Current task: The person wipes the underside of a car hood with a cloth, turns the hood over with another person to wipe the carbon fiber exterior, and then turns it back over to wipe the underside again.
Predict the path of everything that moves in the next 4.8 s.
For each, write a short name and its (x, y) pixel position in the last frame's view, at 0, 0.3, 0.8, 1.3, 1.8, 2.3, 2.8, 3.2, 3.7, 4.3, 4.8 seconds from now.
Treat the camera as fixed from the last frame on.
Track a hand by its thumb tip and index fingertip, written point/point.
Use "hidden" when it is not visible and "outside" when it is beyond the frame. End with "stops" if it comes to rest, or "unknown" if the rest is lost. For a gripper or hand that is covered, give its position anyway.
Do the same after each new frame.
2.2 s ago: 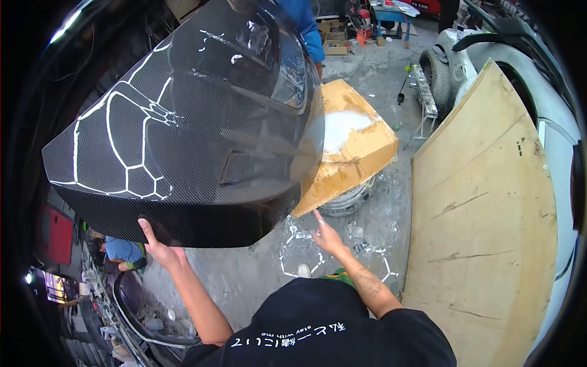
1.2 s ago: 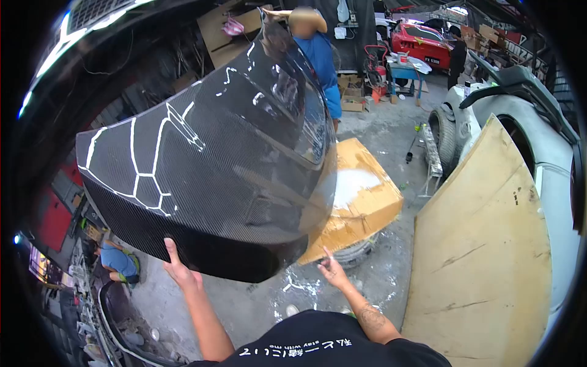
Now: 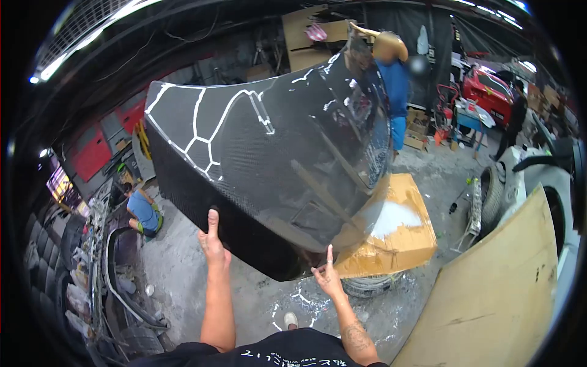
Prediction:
black carbon fiber car hood: (275, 156) (280, 158) (286, 154) (282, 162) (317, 165) (321, 165) (317, 165) (314, 166) stops
right hand: (314, 269)/(335, 245) (316, 266)/(339, 244) (317, 267)/(333, 246) (306, 266)/(311, 245) outside outside outside outside outside outside outside

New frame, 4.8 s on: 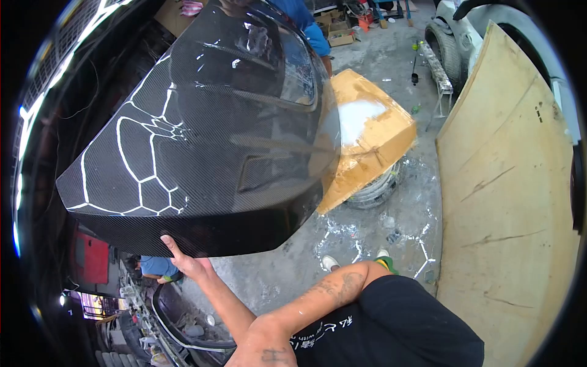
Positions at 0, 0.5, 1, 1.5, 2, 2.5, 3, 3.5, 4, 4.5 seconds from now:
black carbon fiber car hood: (220, 133) (213, 138) (204, 142) (182, 144) (179, 141) (174, 155) (139, 160) (179, 115) (266, 77) (321, 61)
left hand: (165, 236)/(170, 224) (165, 237)/(167, 227) (165, 238)/(168, 230) (170, 236)/(171, 228) (167, 237)/(169, 228) (173, 235)/(171, 230) (198, 237)/(193, 225) (258, 274)/(231, 233) (287, 271)/(292, 219) (319, 184)/(339, 185)
right hand: outside outside (229, 339)/(203, 334) (229, 234)/(229, 181) (238, 232)/(239, 186) (236, 226)/(236, 194) (202, 269)/(165, 206) (220, 275)/(236, 215) (341, 255)/(420, 260) (496, 217)/(518, 215)

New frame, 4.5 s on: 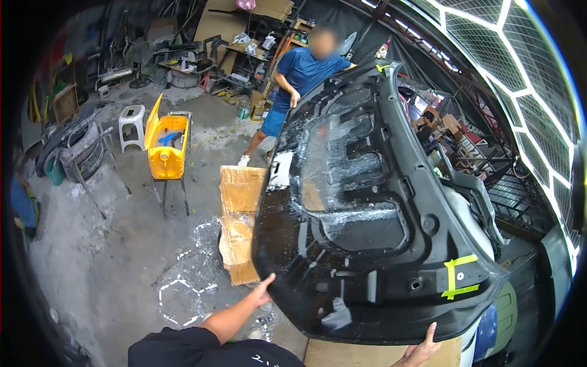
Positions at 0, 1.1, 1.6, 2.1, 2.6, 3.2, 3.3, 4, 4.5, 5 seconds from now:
black carbon fiber car hood: (358, 197) (301, 203) (305, 204) (297, 210) (293, 215) (296, 211) (295, 210) (282, 197) (286, 197) (289, 194)
left hand: (273, 272)/(282, 277) (232, 287)/(233, 292) (243, 286)/(241, 294) (231, 253)/(227, 243) (197, 238)/(196, 242) (199, 252)/(221, 261) (193, 247)/(218, 258) (150, 187)/(152, 192) (194, 173)/(193, 179) (219, 223)/(216, 232)
right hand: (434, 323)/(437, 323) (372, 318)/(369, 316) (372, 319)/(365, 318) (334, 333)/(337, 341) (322, 335)/(316, 339) (316, 340)/(324, 348) (310, 347)/(319, 353) (252, 304)/(248, 305) (252, 312)/(250, 313) (260, 317)/(252, 318)

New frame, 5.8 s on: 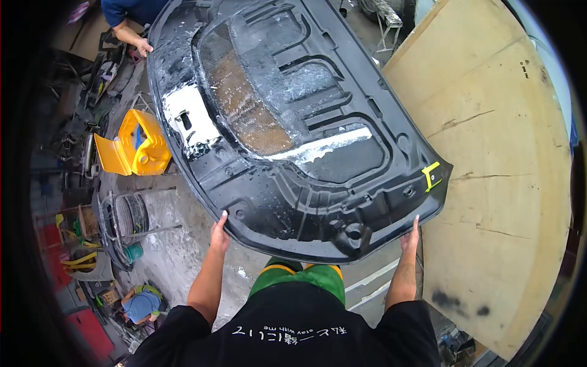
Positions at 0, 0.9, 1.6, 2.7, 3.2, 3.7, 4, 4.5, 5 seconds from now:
black carbon fiber car hood: (284, 115) (284, 118) (276, 96) (299, 85) stops
blue cloth: (138, 136) (138, 136) (138, 136) (95, 152) (85, 161) (95, 177) (137, 221) (214, 337) outside
left hand: (223, 210)/(226, 208) (227, 226)/(237, 226) (124, 173)/(127, 172) (75, 141)/(77, 140) (65, 163)/(66, 162) (99, 177)/(109, 174) (146, 202)/(153, 212) (226, 332)/(227, 331) outside
right hand: (418, 214)/(409, 215) (419, 219)/(413, 219) (389, 243)/(379, 235) (167, 218)/(179, 222) (108, 159)/(105, 142) (97, 183)/(91, 168) (139, 226)/(139, 215) (221, 340)/(224, 340) outside

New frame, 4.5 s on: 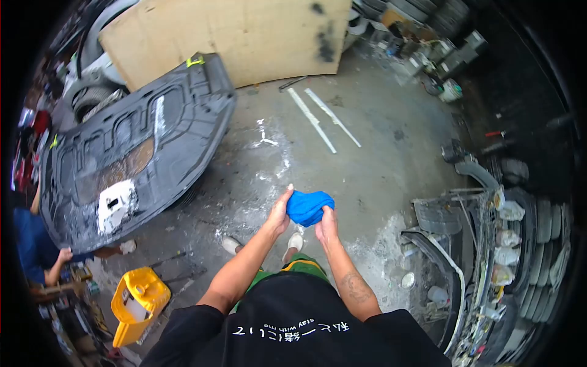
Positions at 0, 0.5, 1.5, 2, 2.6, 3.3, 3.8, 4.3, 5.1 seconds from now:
blue cloth: (309, 207) (356, 154) (315, 120) (293, 104) (165, 105) (156, 103) (165, 113) (161, 117) (158, 104)
left hand: (289, 184)/(297, 191) (355, 128)/(354, 134) (366, 142)/(366, 144) (297, 112)/(289, 109) (128, 116)/(134, 123) (163, 92)/(154, 92) (164, 99)/(155, 97) (155, 115)/(153, 113) (158, 100)/(152, 94)
right hand: (318, 202)/(316, 196) (370, 163)/(367, 149) (340, 110)/(341, 116) (285, 93)/(282, 101) (176, 68)/(178, 71) (172, 81)/(170, 80) (164, 98)/(158, 97) (160, 111)/(152, 109) (185, 71)/(184, 67)

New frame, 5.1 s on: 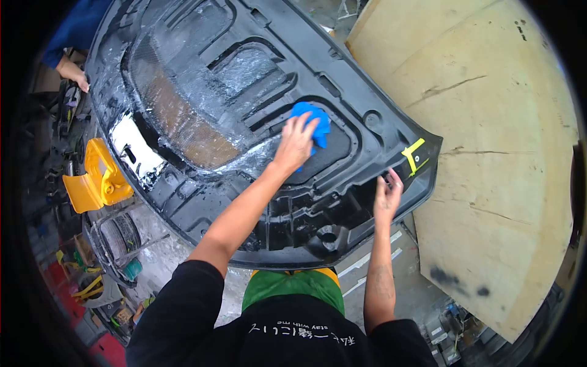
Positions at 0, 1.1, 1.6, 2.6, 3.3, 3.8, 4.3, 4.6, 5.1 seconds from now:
black carbon fiber car hood: (240, 124) (235, 120) (231, 117) (226, 122) (232, 128) (234, 131) (219, 129) (214, 125) (208, 125)
blue cloth: (310, 127) (267, 158) (306, 134) (199, 182) (216, 184) (231, 173) (192, 180) (148, 178) (143, 129)
left hand: (309, 138)/(319, 118) (268, 155)/(275, 139) (305, 137)/(318, 126) (187, 173)/(178, 163) (217, 175)/(214, 166) (234, 175)/(237, 156) (182, 175)/(183, 170) (163, 183)/(153, 168) (152, 114)/(139, 109)
right hand: (380, 176)/(391, 168) (377, 219)/(388, 217) (375, 212)/(383, 211) (379, 219)/(390, 218) (379, 218)/(391, 217) (380, 218)/(390, 217) (382, 225)/(393, 224) (385, 228)/(398, 226) (390, 225)/(394, 225)

